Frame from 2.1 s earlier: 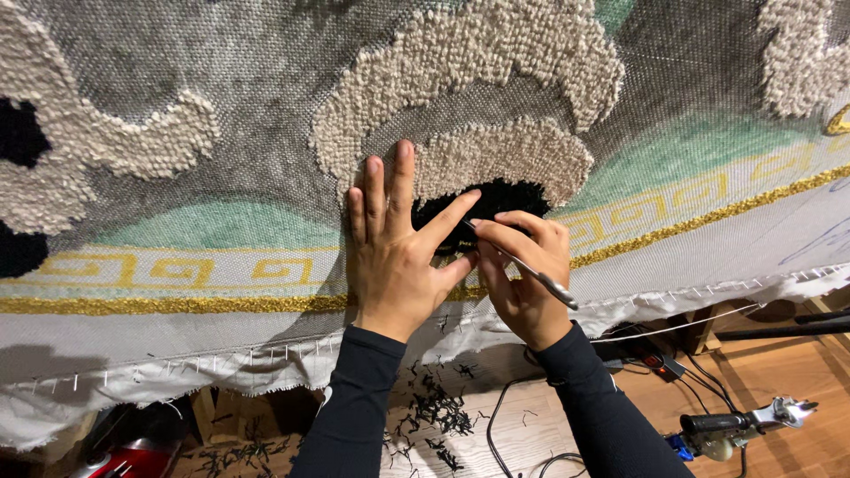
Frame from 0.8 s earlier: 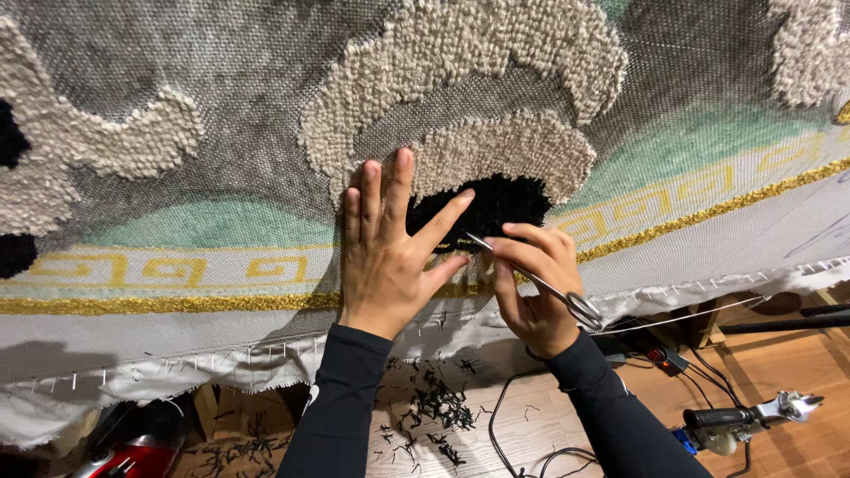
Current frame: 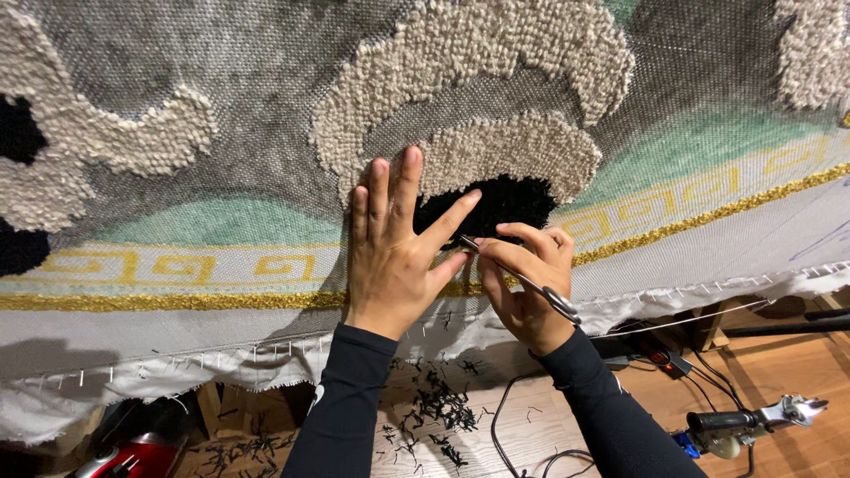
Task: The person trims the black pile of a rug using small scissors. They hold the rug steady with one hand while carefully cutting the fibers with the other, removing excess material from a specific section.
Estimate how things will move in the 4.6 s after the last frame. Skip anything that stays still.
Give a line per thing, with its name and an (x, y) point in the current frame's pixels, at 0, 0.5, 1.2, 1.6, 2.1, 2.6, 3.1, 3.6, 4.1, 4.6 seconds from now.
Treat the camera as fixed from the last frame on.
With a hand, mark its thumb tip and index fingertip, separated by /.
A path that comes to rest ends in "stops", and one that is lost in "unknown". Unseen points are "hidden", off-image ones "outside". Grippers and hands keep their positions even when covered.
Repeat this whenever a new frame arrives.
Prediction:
small metal scissors: (523, 279) (529, 284) (533, 284) (524, 281) (529, 285) (524, 283) (528, 283) (533, 282) (529, 283) (558, 282)
right hand: (481, 258)/(484, 248) (491, 264)/(492, 256) (494, 264)/(493, 256) (482, 261)/(485, 251) (487, 265)/(490, 258) (484, 261)/(484, 251) (487, 261)/(488, 254) (495, 263)/(494, 256) (487, 265)/(491, 258) (520, 258)/(520, 252)

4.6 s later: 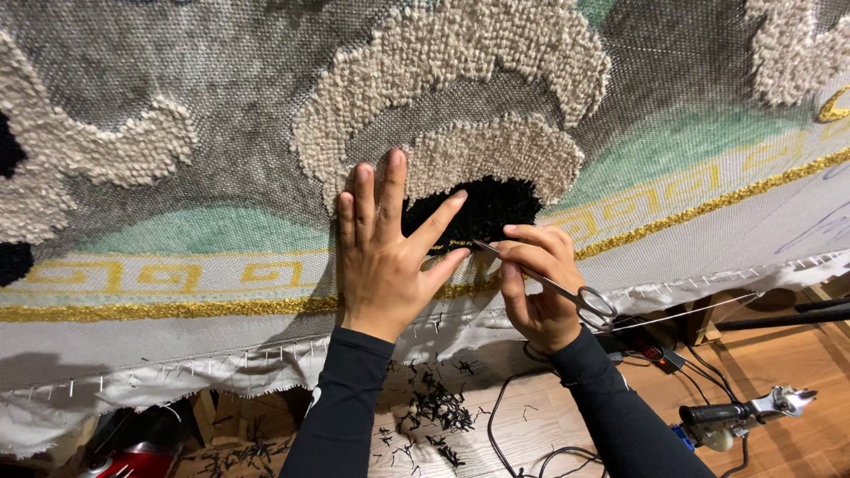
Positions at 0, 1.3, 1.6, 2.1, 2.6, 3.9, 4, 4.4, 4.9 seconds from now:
small metal scissors: (545, 281) (538, 267) (551, 271) (536, 267) (534, 267) (538, 268) (551, 271) (541, 267) (539, 264)
left hand: (464, 251)/(461, 196) (476, 245)/(474, 202) stops
right hand: (507, 259)/(506, 253) (497, 244)/(496, 229) (509, 246)/(509, 239) (500, 242)/(498, 231) (494, 240)/(498, 231) (499, 244)/(502, 237) (511, 245)/(512, 237) (503, 244)/(502, 234) (499, 242)/(500, 233)

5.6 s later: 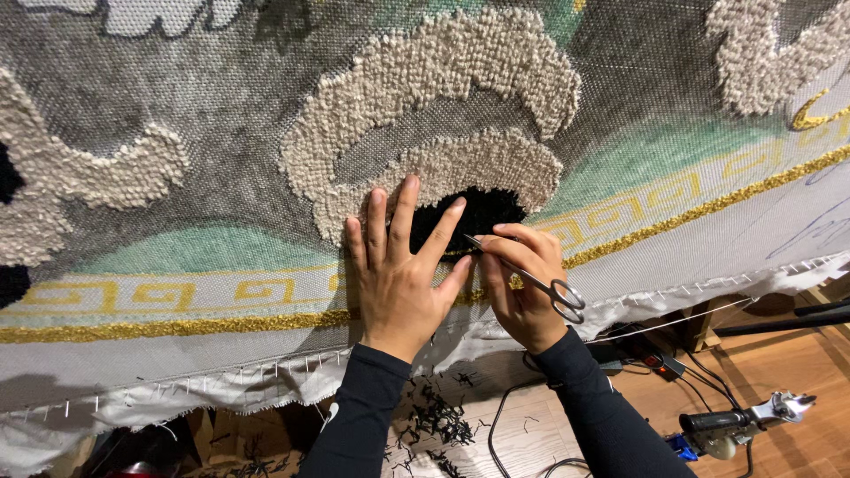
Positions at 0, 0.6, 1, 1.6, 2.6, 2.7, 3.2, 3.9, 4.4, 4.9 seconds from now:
left hand: (470, 260)/(461, 206) (470, 259)/(461, 206) (470, 257)/(461, 207) (466, 245)/(460, 208) stops

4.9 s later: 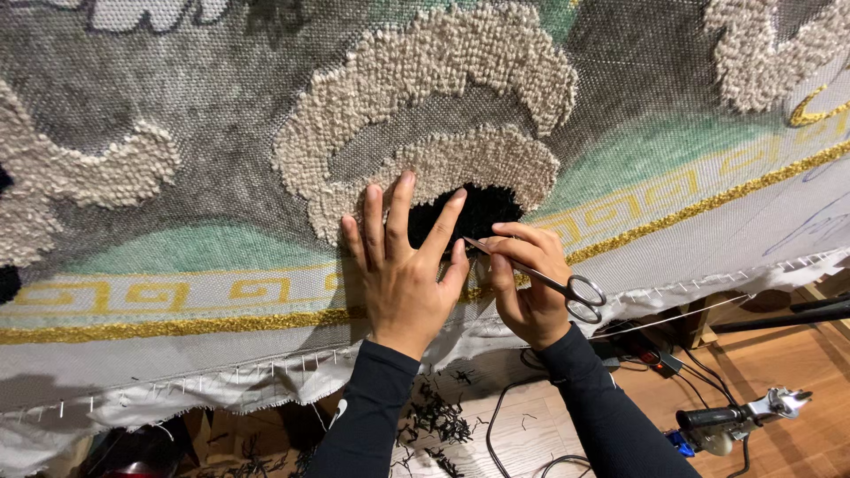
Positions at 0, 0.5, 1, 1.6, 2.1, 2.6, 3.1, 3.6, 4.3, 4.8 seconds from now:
small metal scissors: (535, 274) (533, 270) (531, 266) (537, 272) (521, 267) (531, 268) (512, 267) (512, 266) (516, 267) (507, 270)
left hand: (462, 242)/(461, 199) (462, 240)/(460, 198) (460, 240)/(460, 198) (457, 242)/(461, 200) (449, 242)/(458, 199) (434, 241)/(449, 198) stops
right hand: (495, 254)/(493, 245) (495, 249)/(491, 240) (493, 247)/(490, 238) (497, 249)/(495, 239) (482, 246)/(479, 233) (491, 248)/(487, 237) (473, 241)/(472, 232) (470, 239)/(469, 233) (477, 244)/(475, 235) (469, 243)/(467, 235)

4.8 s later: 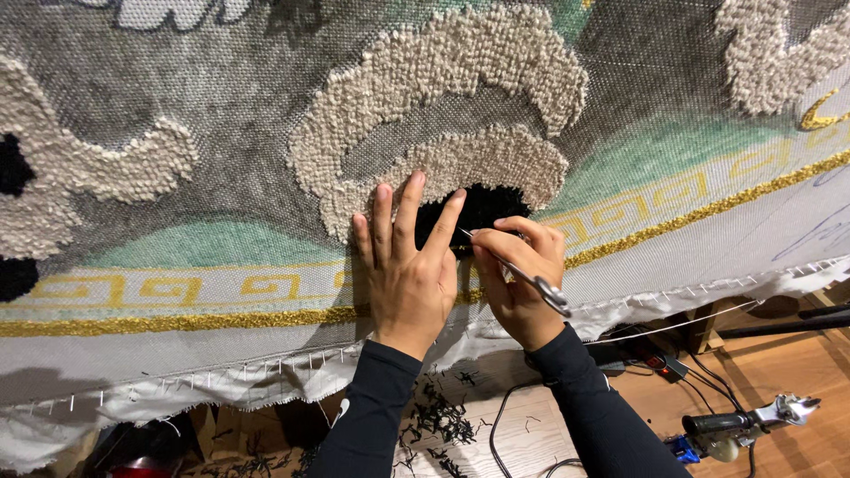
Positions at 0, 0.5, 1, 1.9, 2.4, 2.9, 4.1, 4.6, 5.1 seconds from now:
right hand: (479, 244)/(477, 236) (490, 250)/(488, 244) (483, 244)/(481, 235) (486, 247)/(483, 238) (497, 251)/(494, 247) (481, 247)/(481, 241) (491, 249)/(489, 243) (479, 247)/(478, 241) (483, 247)/(484, 242)

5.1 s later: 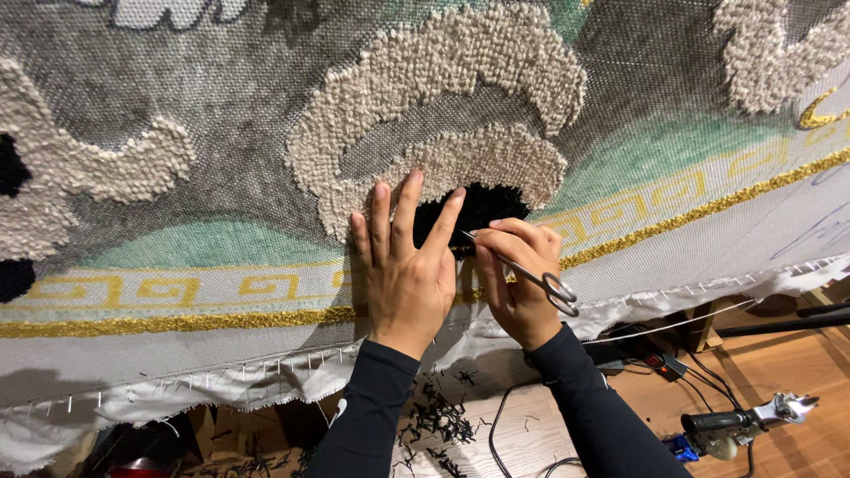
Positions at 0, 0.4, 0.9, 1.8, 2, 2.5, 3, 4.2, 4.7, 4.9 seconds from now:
small metal scissors: (521, 271) (517, 272) (521, 271) (529, 273) (519, 271) (527, 273) (537, 274) (519, 276) (537, 277) (532, 275)
left hand: (444, 243)/(460, 196) (444, 243)/(460, 197) (444, 244)/(460, 197) (443, 242)/(460, 196) (440, 243)/(460, 197) (444, 242)/(460, 198) (444, 242)/(460, 197) (463, 251)/(461, 198) stops
right hand: (482, 247)/(482, 242) (479, 246)/(477, 240) (483, 244)/(482, 238) (491, 251)/(488, 246) (480, 245)/(478, 238) (487, 251)/(487, 243) (497, 251)/(495, 247) (480, 250)/(479, 245) (497, 256)/(494, 251) (492, 256)/(489, 250)

